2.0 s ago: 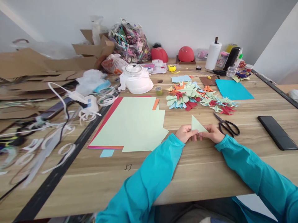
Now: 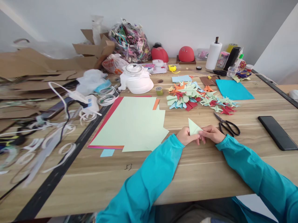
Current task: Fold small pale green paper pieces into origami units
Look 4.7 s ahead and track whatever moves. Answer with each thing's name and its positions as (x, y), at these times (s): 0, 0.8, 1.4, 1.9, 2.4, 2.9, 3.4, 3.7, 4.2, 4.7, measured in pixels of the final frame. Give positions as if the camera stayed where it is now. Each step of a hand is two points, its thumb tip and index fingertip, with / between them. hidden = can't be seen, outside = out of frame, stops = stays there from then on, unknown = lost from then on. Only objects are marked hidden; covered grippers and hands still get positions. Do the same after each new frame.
folded pale green paper triangle: (194, 128) (195, 126) (197, 125) (198, 124) (199, 124) (198, 124) (198, 126) (198, 126) (193, 128) (196, 125)
left hand: (202, 136)/(199, 140) (197, 134)/(195, 139) (195, 133)/(194, 137) (195, 132)/(195, 136) (196, 129)/(196, 134) (197, 130)/(196, 134) (202, 133)/(199, 138) (201, 132)/(197, 137) (203, 133)/(198, 141) (200, 128)/(195, 138)
right hand: (199, 132)/(203, 141) (200, 132)/(206, 141) (202, 129)/(207, 139) (202, 128)/(207, 138) (203, 127)/(207, 136) (202, 128)/(204, 135) (200, 134)/(200, 138) (199, 132)/(204, 138) (198, 133)/(201, 141) (200, 131)/(206, 139)

